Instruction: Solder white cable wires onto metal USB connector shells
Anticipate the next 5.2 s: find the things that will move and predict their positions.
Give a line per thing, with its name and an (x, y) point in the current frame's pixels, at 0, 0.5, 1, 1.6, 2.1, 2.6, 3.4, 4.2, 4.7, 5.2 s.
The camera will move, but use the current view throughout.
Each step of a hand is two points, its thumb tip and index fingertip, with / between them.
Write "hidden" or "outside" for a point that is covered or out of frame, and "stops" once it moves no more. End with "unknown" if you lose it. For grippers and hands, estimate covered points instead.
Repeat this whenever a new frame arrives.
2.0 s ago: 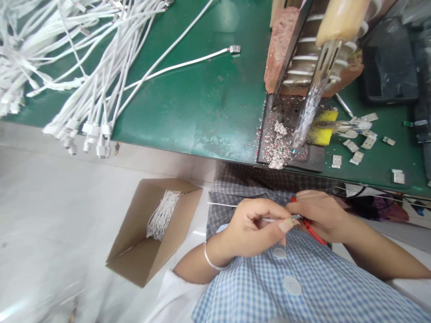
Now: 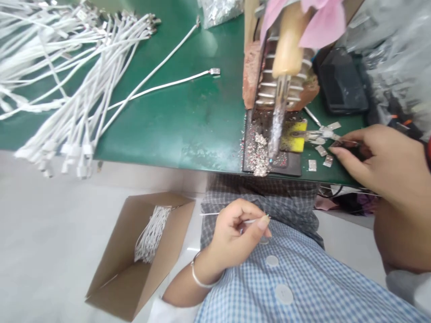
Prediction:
white cable: (217, 214) (148, 231) (185, 214) (193, 212) (234, 217) (238, 215) (236, 205) (241, 182) (240, 181) (240, 185)
metal USB connector shell: hidden hidden hidden (343, 135) (268, 221) (270, 210) (268, 195) (273, 165) (273, 164) (272, 169)
short piece of solder wire: hidden hidden hidden hidden hidden hidden (284, 197) (276, 173) (275, 172) (272, 178)
left hand: (267, 221)/(260, 225) (140, 219)/(145, 215) (176, 216)/(174, 206) (205, 210)/(202, 208) (261, 219)/(254, 223) (266, 216)/(261, 220) (261, 201)/(254, 208) (265, 173)/(260, 182) (266, 173)/(260, 182) (265, 177)/(259, 186)

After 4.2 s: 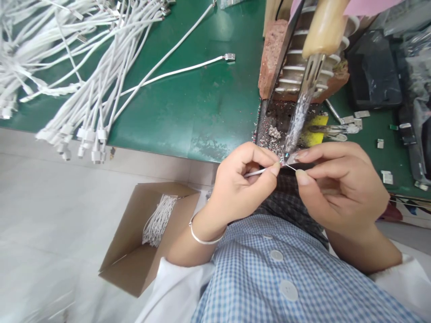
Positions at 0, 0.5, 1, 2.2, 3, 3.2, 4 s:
white cable: (253, 174) (252, 173) (252, 178) (252, 175) (252, 167) (251, 168) (250, 183)
metal USB connector shell: (290, 159) (290, 158) (287, 163) (286, 168) (288, 163) (289, 163) (285, 179)
left hand: (280, 166)/(273, 176) (282, 167)/(274, 176) (279, 172)/(273, 181) (275, 177)/(271, 179) (281, 167)/(273, 172) (282, 168)/(272, 172) (277, 185)/(269, 187)
right hand: (297, 175)/(303, 181) (295, 174)/(303, 179) (290, 179)/(299, 184) (291, 178)/(298, 184) (292, 173)/(299, 179) (291, 171)/(295, 177) (294, 193)/(299, 198)

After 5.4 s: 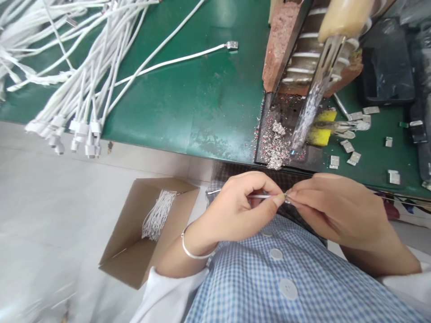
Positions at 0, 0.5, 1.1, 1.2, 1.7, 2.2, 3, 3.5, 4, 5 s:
white cable: (256, 196) (256, 195) (253, 181) (254, 179) (256, 168) (256, 169) (256, 176) (256, 194) (256, 198) (251, 185)
metal USB connector shell: (288, 196) (288, 194) (289, 178) (290, 175) (293, 162) (294, 162) (290, 171) (296, 190) (290, 200) (286, 176)
short piece of solder wire: hidden hidden (293, 180) (292, 178) (295, 165) hidden hidden hidden hidden (296, 174)
left hand: (281, 198)/(280, 206) (281, 196)/(279, 205) (275, 183)/(277, 187) (278, 180)/(278, 185) (280, 168)/(279, 171) (282, 168)/(280, 174) (278, 179)/(277, 185) (280, 195)/(279, 203) (278, 199)/(280, 208) (276, 185)/(274, 193)
right hand: (296, 198)/(288, 204) (294, 191)/(293, 195) (296, 185)/(304, 189) (296, 183)/(302, 188) (298, 174)/(308, 176) (295, 170)/(304, 176) (294, 179)/(301, 188) (306, 198)/(311, 208) (304, 199)/(287, 196) (300, 181)/(300, 185)

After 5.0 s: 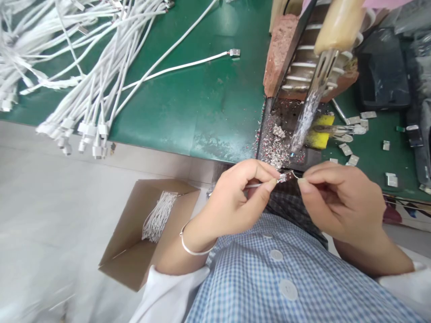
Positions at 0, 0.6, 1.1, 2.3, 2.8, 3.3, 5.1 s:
white cable: (252, 186) (253, 174) (255, 174) (252, 176) (252, 182) (160, 209) hidden
metal USB connector shell: (286, 178) (294, 164) (293, 162) (295, 167) (295, 174) (145, 194) hidden
white cable with USB plug: (160, 59) (160, 59) (160, 59) (160, 59) (160, 59) (160, 59) (6, 169)
left hand: (276, 186)/(274, 194) (283, 171)/(279, 182) (283, 172)/(281, 182) (283, 171)/(279, 179) (281, 179)/(279, 185) (128, 208)/(129, 209) outside
right hand: (299, 183)/(299, 186) (300, 172)/(301, 175) (294, 167)/(300, 172) (302, 181)/(307, 182) (302, 183)/(307, 186) (291, 216)/(292, 219) (274, 216)/(275, 224)

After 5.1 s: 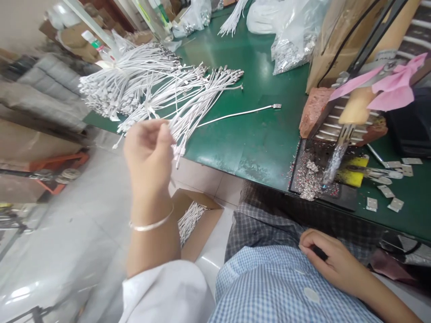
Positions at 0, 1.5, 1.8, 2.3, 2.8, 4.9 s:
white cable with USB plug: (170, 166) (268, 224) (284, 234) (256, 230) (254, 227) (262, 217)
white cable with USB plug: hidden (265, 216) (277, 224) (252, 237) (251, 234) (259, 221)
left hand: (166, 125)/(166, 122) (279, 218)/(288, 216) (297, 230)/(295, 233) (298, 236)/(307, 235) (301, 237)/(313, 236) (318, 221)/(308, 229)
right hand: (305, 244)/(306, 253) (272, 263)/(272, 268) (310, 243)/(312, 243) (309, 234)/(310, 243) (311, 233)/(313, 241) (360, 270)/(364, 253)

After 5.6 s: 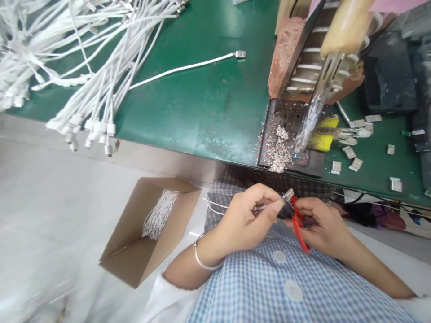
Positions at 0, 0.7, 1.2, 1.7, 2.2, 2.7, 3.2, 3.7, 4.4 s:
white cable with USB plug: (225, 207) (219, 205) (224, 202) (258, 183) (258, 179) (259, 178) (259, 185) (274, 211) (266, 219)
white cable with USB plug: (221, 214) (216, 211) (221, 207) (217, 203) (217, 201) (216, 200) (216, 200) (221, 214) (220, 226)
left hand: (283, 205)/(280, 210) (276, 197)/(275, 206) (288, 188)/(283, 197) (290, 173)/(285, 180) (289, 167)/(285, 175) (289, 168)/(287, 176) (286, 176)/(284, 183) (296, 225)/(297, 212) (275, 201)/(280, 201)

